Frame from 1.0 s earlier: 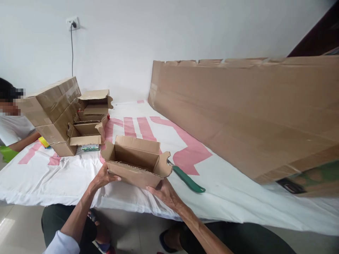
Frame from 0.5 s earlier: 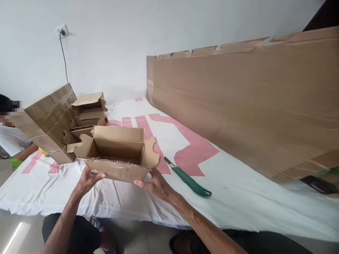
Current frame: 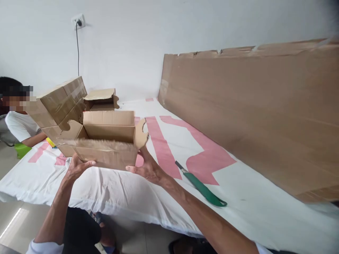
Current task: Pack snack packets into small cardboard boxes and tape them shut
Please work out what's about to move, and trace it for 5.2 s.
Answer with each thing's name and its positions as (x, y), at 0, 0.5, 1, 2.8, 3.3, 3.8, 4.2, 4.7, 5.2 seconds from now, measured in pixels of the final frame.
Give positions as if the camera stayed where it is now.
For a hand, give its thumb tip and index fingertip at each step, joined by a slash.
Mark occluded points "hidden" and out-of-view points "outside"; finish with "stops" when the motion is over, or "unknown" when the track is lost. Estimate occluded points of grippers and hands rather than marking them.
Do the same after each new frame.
open cardboard box with notched flaps: (105, 143) (129, 158) (123, 165) hidden hidden (131, 172) (136, 162) (140, 161) (141, 160)
blue and white sticker: hidden hidden hidden hidden hidden (125, 175) (125, 168) (126, 165) (127, 169)
left hand: (96, 161)/(93, 156) (130, 185)/(111, 159) (122, 172)/(119, 175) (57, 149)/(55, 152) (64, 147)/(60, 149) (59, 139)/(54, 139) (127, 176)/(126, 172) (124, 169)/(128, 171) (124, 168)/(125, 173)
right hand: (124, 165)/(128, 141) (150, 158)/(139, 157) unknown

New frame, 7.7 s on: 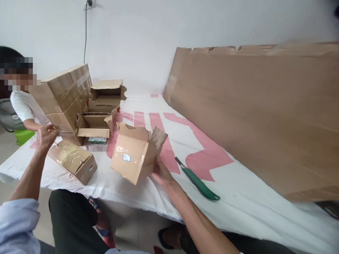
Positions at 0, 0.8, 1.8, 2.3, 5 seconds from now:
open cardboard box with notched flaps: (137, 153) (140, 156) (140, 155) (140, 159) (147, 155)
blue and white sticker: (127, 157) (127, 163) (119, 159) (117, 165) hidden
right hand: (156, 153)/(147, 148) (158, 155)/(145, 150) (156, 158)/(144, 152) (156, 162)/(148, 156) (156, 175)/(161, 157)

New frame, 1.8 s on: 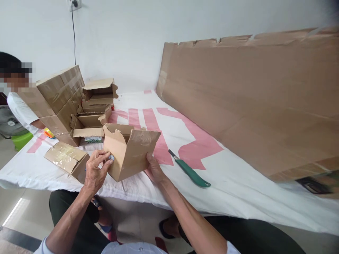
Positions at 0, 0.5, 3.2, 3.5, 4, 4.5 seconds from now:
open cardboard box with notched flaps: (130, 152) (131, 155) (134, 151) (129, 136) (103, 115) (89, 103)
left hand: (111, 159)/(113, 155) (112, 166)/(111, 160) (110, 152)/(112, 153) (104, 145)/(105, 137) (49, 149)/(45, 144) (49, 154)/(47, 152)
right hand: (148, 153)/(137, 149) (148, 157)/(141, 152) (148, 170)/(152, 152) (139, 154)/(143, 139) unknown

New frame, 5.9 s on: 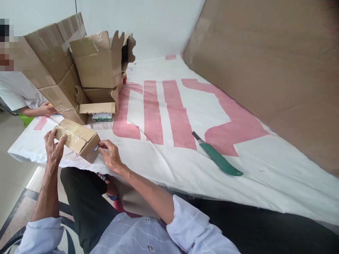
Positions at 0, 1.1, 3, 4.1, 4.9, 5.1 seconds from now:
left hand: (65, 136)/(60, 130) (99, 163)/(99, 164) (54, 108)/(52, 108) (54, 113)/(51, 108) (58, 121)/(57, 129) unknown
right hand: (98, 148)/(97, 146) (95, 166)/(100, 165) (97, 151)/(95, 146) (91, 149)/(95, 148) stops

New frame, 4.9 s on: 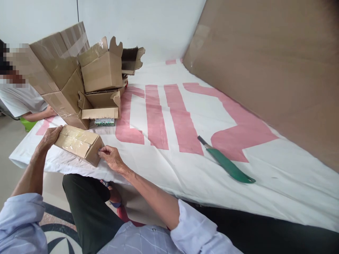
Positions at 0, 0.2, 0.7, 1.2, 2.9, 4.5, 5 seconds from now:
small taped cardboard box: (79, 145) (79, 145) (79, 144) (118, 149) (129, 152) hidden hidden
right hand: (98, 153)/(100, 154) (98, 152)/(100, 154) (97, 151)/(100, 151) (154, 145)/(138, 139) (167, 142)/(151, 138) unknown

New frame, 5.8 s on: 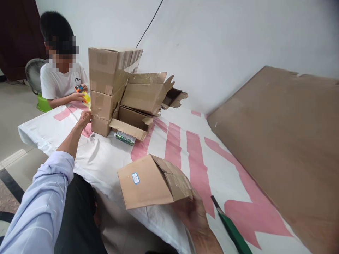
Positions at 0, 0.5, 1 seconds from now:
left hand: (96, 115)/(93, 114) (99, 137)/(100, 134) (125, 183)/(131, 173)

